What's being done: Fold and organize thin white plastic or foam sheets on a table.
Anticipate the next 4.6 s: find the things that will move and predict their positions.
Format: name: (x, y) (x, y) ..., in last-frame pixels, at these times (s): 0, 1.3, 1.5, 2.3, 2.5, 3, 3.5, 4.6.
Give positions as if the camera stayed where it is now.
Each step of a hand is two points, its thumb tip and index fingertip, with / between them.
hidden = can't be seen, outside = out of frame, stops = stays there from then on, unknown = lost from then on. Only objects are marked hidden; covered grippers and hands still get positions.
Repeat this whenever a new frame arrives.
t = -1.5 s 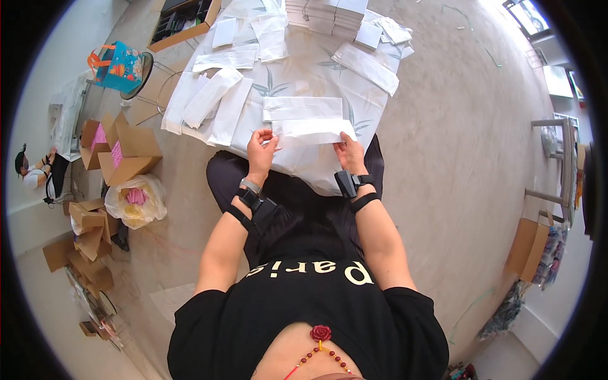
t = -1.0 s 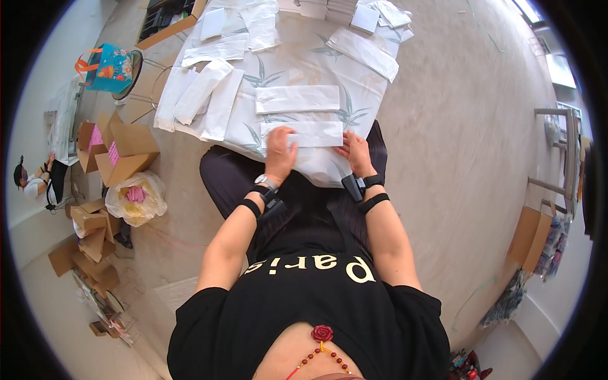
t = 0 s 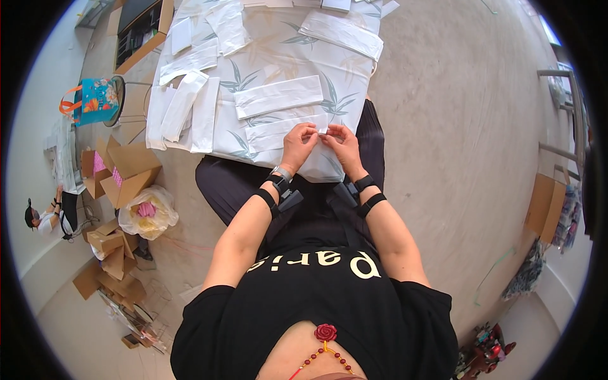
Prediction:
thin white sheet: (283, 134) (284, 133) (283, 132) (291, 128) (268, 133) (250, 139) (239, 153) (311, 122)
left hand: (316, 135)/(315, 132) (307, 131)/(305, 127) (317, 134)/(311, 126) (263, 126)/(261, 124) (229, 139)/(229, 136) (180, 158)/(181, 153) (222, 134)/(217, 130) (278, 145)/(272, 134)
right hand: (326, 136)/(328, 127) (326, 135)/(329, 126) (326, 135)/(329, 126) (329, 134)/(332, 125) (324, 137)/(324, 121) (299, 154)/(299, 129) (213, 138)/(236, 123) (356, 105)/(354, 108)

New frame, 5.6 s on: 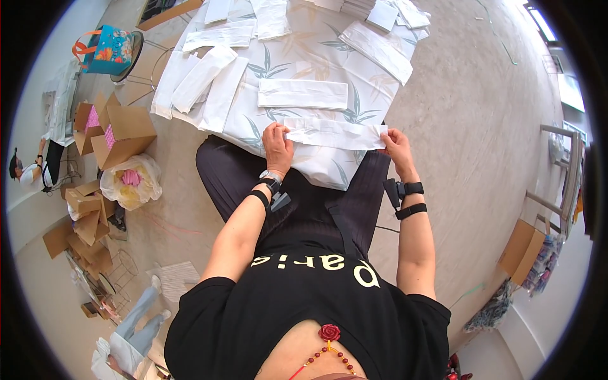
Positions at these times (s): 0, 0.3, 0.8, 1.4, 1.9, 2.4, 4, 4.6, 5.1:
thin white sheet: (333, 134) (332, 135) (334, 134) (330, 133) (321, 130) (321, 130) (334, 134) (336, 134) (325, 135)
left hand: (287, 139)/(287, 131) (286, 139)/(286, 130) (289, 138)/(288, 131) (287, 138)/(286, 130) (276, 130)/(270, 127) (280, 129)/(280, 125) (320, 142)/(316, 131) (317, 151)/(315, 128) (322, 160)/(319, 129)
right hand: (381, 133)/(379, 134) (381, 133)/(379, 134) (382, 137)/(383, 135) (313, 135)/(312, 127) (310, 135)/(310, 123) (305, 139)/(306, 120) (341, 139)/(344, 136) (345, 139)/(347, 133) (332, 140)/(331, 133)

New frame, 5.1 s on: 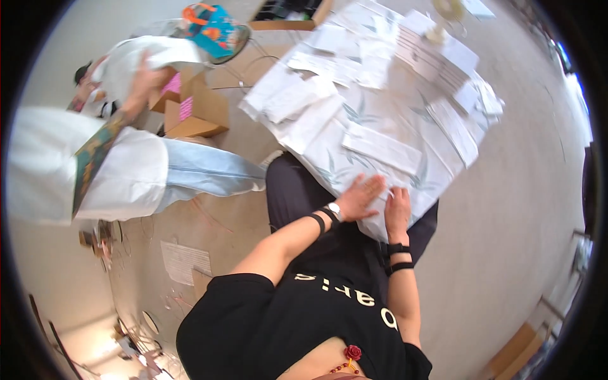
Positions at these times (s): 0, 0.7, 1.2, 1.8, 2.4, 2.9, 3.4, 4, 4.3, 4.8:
thin white sheet: (387, 191) (393, 187) (390, 186) (390, 187) (391, 187) (391, 188) (388, 186) (388, 185) (399, 192) (406, 196)
thick stack of white sheets: (152, 54) (152, 54) (293, 72) (288, 74) (309, 33) (393, 87) (379, 112) (385, 111) stops
left hand: (376, 213)/(384, 184) (357, 165)/(354, 151) (291, 103)/(289, 97) (285, 88)/(288, 90) (321, 51)/(317, 47) (376, 92)/(382, 87) (364, 108)/(362, 106) (358, 120)/(356, 115) (397, 167)/(399, 161) (402, 170)/(403, 165)

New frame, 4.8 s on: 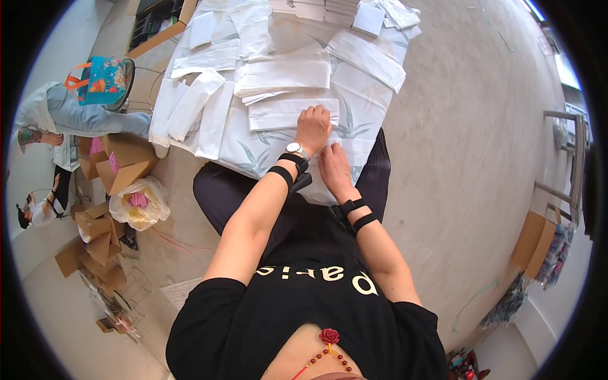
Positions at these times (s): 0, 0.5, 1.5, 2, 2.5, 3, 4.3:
thin white sheet: (293, 114) (292, 112) (227, 151) (249, 203) (258, 252) (259, 266) (284, 197)
left hand: (328, 125)/(326, 119) (321, 115)/(319, 114) (225, 146)/(228, 134) (256, 196)/(253, 185) (261, 230)/(256, 219) (261, 240)/(258, 232) (277, 184)/(273, 174)
right hand: (321, 158)/(323, 153) (319, 159)/(322, 153) (255, 164)/(249, 151) (265, 202)/(265, 196) (270, 238)/(271, 235) (271, 249)/(270, 249) (300, 179)/(302, 176)

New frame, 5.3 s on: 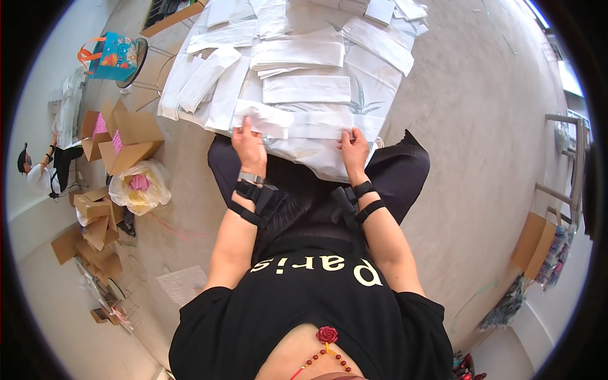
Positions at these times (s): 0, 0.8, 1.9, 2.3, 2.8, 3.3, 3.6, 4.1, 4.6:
thin white sheet: (342, 133) (342, 133) (342, 133) (342, 133) (358, 127) (371, 126) (365, 124) (347, 122) (338, 124)
thin white sheet: (293, 123) (308, 123) (309, 123) (312, 122) (313, 122) (313, 122) (313, 122) (296, 120) (296, 120)
left hand: (247, 118)/(244, 114) (283, 131)/(248, 124) (271, 128)/(252, 123) (269, 131)/(252, 124) (335, 131)/(341, 121) (346, 134)/(348, 119) (348, 137)/(352, 118) (333, 116)/(333, 115) (320, 119)/(313, 122)
right hand: (344, 132)/(344, 132) (350, 136)/(353, 132) (349, 136)/(354, 133) (350, 135)/(356, 131) (374, 135)/(367, 140) (385, 133)/(384, 132) (368, 131)/(370, 129) (347, 129)/(350, 127) (341, 134)/(348, 124)

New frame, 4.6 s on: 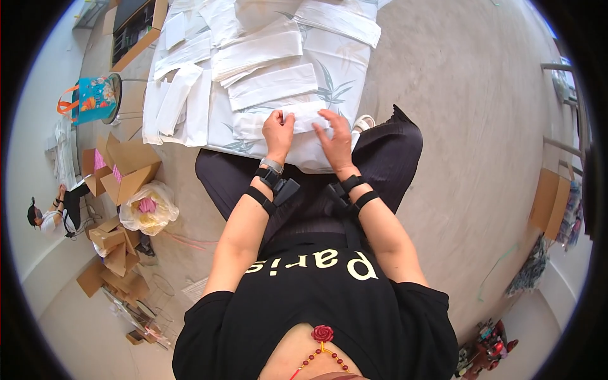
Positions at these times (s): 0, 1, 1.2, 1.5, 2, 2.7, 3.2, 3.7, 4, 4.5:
thin white sheet: (305, 118) (305, 117) (305, 117) (305, 117) (304, 116) (302, 116) (304, 117) (298, 119) (286, 130) (286, 130)
thin white sheet: (261, 124) (261, 124) (261, 124) (261, 124) (261, 124) (261, 124) (249, 128) (252, 123) (226, 134) (258, 119)
left hand: (293, 114)/(287, 119) (288, 113)/(280, 118) (288, 114)/(281, 118) (288, 114)/(281, 117) (288, 114)/(282, 116) (317, 147)/(308, 122) (238, 128)/(222, 128) (242, 127)/(236, 130) (240, 118)/(232, 119) (275, 136)/(240, 127)
right hand: (314, 125)/(319, 113) (329, 112)/(328, 105) (324, 113)/(322, 105) (324, 115)/(322, 107) (325, 120)/(322, 103) (328, 123)/(325, 101) (330, 121)/(328, 98) (301, 122)/(290, 114) (272, 121)/(276, 107) (294, 92)/(299, 88)

